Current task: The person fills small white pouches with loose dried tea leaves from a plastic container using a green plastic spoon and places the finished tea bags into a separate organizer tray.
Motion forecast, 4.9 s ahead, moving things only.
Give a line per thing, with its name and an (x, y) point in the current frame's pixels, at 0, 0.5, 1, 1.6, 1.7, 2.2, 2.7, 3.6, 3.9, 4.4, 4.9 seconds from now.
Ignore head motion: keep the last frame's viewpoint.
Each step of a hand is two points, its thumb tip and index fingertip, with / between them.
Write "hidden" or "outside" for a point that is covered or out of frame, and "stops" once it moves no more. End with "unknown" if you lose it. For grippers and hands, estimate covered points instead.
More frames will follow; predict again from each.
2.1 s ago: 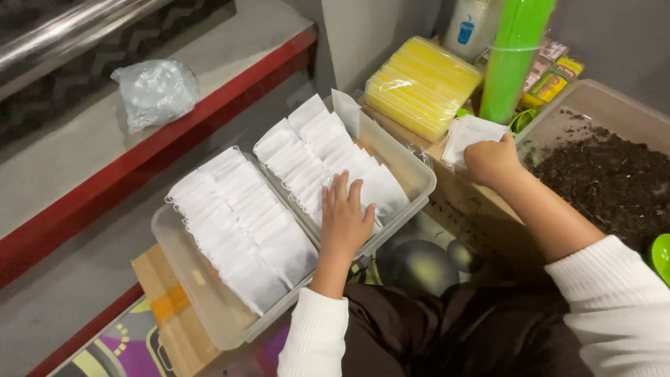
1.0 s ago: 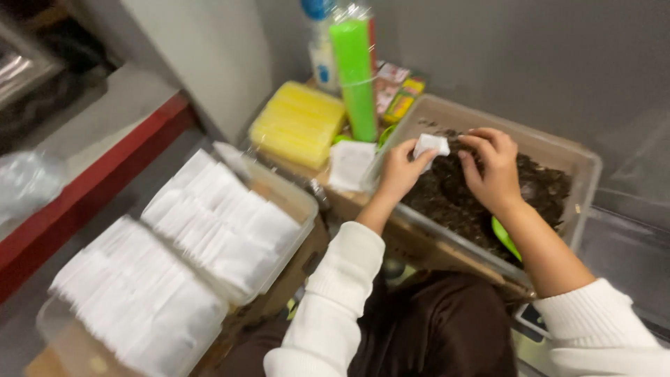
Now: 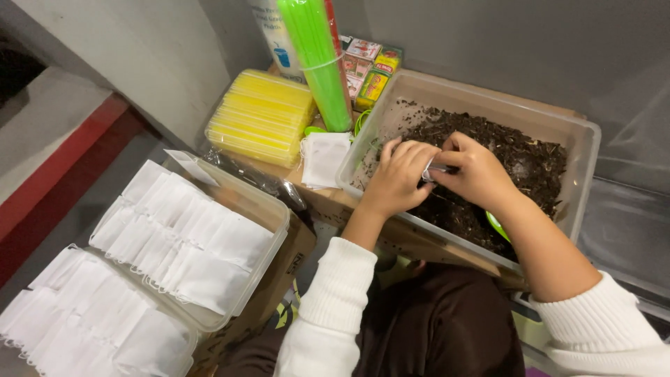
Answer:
green plastic spoon: (497, 225) (497, 225) (497, 225) (497, 225) (497, 225) (497, 225) (510, 224) (552, 180) (528, 190) (531, 180) (487, 165)
left hand: (429, 185)/(439, 151) (426, 187)/(438, 146) (425, 186)/(438, 142) (432, 189)/(440, 135) (433, 190)/(443, 140) (431, 182)/(440, 140) stops
right hand: (434, 173)/(435, 165) (426, 180)/(424, 181) (427, 176)/(421, 173) (439, 172)/(433, 168) (432, 180)/(430, 177) (439, 165)/(436, 164) (518, 254)/(544, 249) (563, 188)/(565, 176) (540, 189)/(538, 188) (564, 176)/(559, 177) (518, 149)/(508, 153)

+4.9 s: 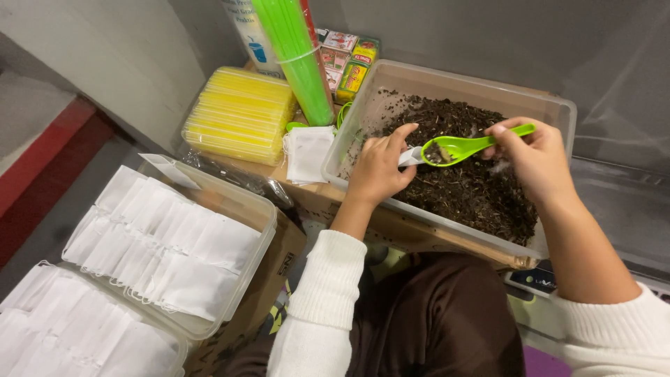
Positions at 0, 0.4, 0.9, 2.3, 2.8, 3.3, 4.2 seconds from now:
white drawstring tea pouch: (410, 157) (404, 163) (402, 157) (408, 146) (410, 146) (405, 144) (338, 195)
green plastic spoon: (467, 147) (433, 146) (420, 146) (466, 119) (475, 118) (473, 121) (410, 165)
left hand: (412, 166)/(416, 127) (412, 171)/(416, 124) (408, 164)/(401, 112) (419, 155)/(409, 152) (417, 147)/(413, 149) (416, 149)/(402, 150) (338, 186)/(324, 194)
right hand: (496, 130)/(487, 134) (444, 137)/(439, 135) (430, 160)/(428, 155) (482, 114)/(482, 113) (504, 103)/(490, 110) (505, 103)/(493, 109) (442, 147)/(429, 154)

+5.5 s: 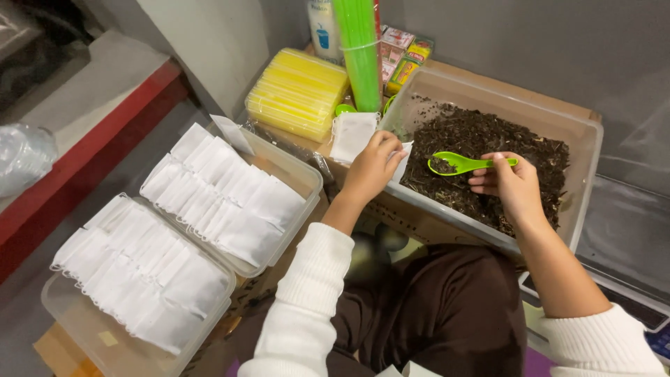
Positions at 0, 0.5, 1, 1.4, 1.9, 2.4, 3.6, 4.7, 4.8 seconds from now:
white drawstring tea pouch: (401, 162) (405, 162) (397, 166) (389, 170) (400, 167) (401, 166) (402, 154) (410, 146) (410, 148)
green plastic spoon: (466, 164) (454, 132) (436, 139) (430, 140) (434, 130) (445, 131) (418, 139) (431, 145) (424, 145)
left hand: (404, 154)/(400, 153) (416, 156)/(408, 152) (408, 182)/(398, 121) (372, 172)/(372, 133) (389, 164)/(383, 123) (402, 157)/(391, 116) (401, 163)/(401, 129) (423, 171)/(398, 117) (422, 168)/(398, 115)
right hand: (497, 156)/(483, 158) (492, 118)/(477, 121) (461, 113)/(453, 122) (452, 113)/(445, 123) (459, 102)/(451, 113) (469, 104)/(457, 116) (428, 151)/(428, 147) (440, 145)/(430, 141) (433, 149)/(423, 145)

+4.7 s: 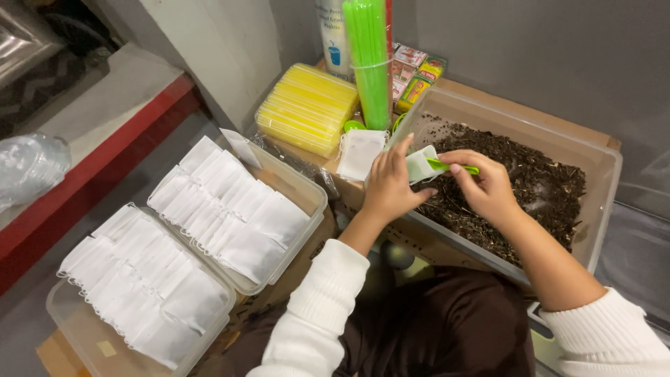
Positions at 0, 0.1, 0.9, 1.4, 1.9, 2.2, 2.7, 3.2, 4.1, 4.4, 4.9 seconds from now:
white drawstring tea pouch: (421, 165) (420, 167) (423, 170) (424, 175) (424, 175) (424, 175) (422, 171) (419, 170) (409, 171) (411, 172) (420, 180)
green plastic spoon: (442, 165) (435, 166) (485, 160) (488, 160) (489, 155) (478, 150) (450, 159) (463, 151) (536, 250) (553, 271) (610, 303)
left hand: (433, 191)/(410, 136) (432, 187)/(410, 134) (424, 185)/(406, 145) (425, 186)/(411, 145) (425, 186)/(413, 146) (428, 185)/(414, 147) (426, 190)/(414, 147) (431, 176)/(415, 166) (407, 163)/(402, 164) (412, 164)/(403, 167) (424, 173)/(425, 165)
right hand: (451, 165)/(441, 161) (444, 170)/(434, 165) (493, 148)/(494, 147) (515, 137)/(506, 143) (525, 132)/(513, 140) (515, 130)/(505, 137) (461, 162)/(457, 164) (490, 164)/(482, 165) (561, 234)/(554, 220) (598, 273)/(594, 265) (432, 193)/(440, 161)

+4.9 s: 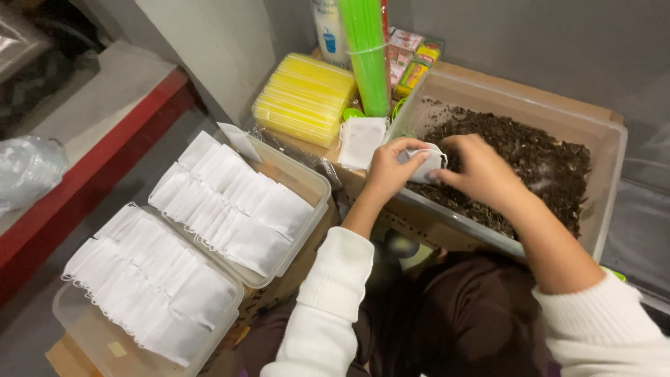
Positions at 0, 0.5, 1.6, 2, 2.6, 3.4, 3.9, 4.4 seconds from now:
white drawstring tea pouch: (423, 164) (420, 134) (432, 129) (438, 138) (425, 140) (416, 139) (417, 137) (351, 167)
left hand: (427, 157)/(428, 148) (430, 164)/(401, 109) (415, 146)/(408, 138) (426, 157)/(409, 123) (420, 155)/(406, 120) (400, 142)/(384, 119) (411, 150)/(396, 132) (317, 212)/(294, 199)
right hand: (435, 176)/(443, 144) (422, 144)/(427, 133) (430, 150)/(432, 135) (431, 143)/(436, 136) (430, 144)/(433, 138) (431, 142)/(436, 143) (427, 157)/(411, 149) (360, 182)/(359, 133)

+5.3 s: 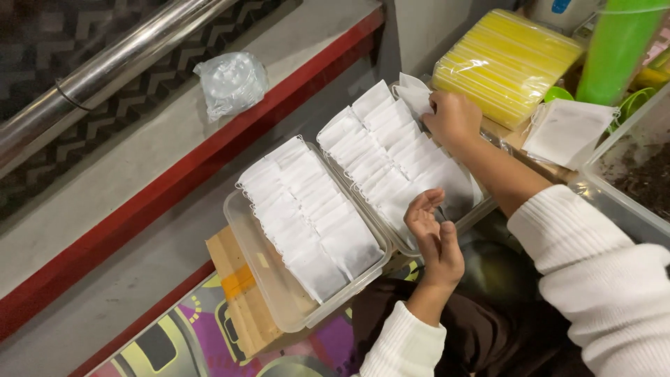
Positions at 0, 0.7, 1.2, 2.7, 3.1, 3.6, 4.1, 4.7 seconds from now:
white drawstring tea pouch: (568, 132) (568, 132) (563, 140) outside outside outside outside outside
left hand: (449, 224)/(423, 196) (449, 224)/(426, 197) (442, 225)/(424, 198) (661, 156)/(656, 150) outside outside outside outside
right hand: (426, 119)/(433, 113) (424, 103)/(433, 101) (544, 129)/(553, 147) outside outside outside outside outside

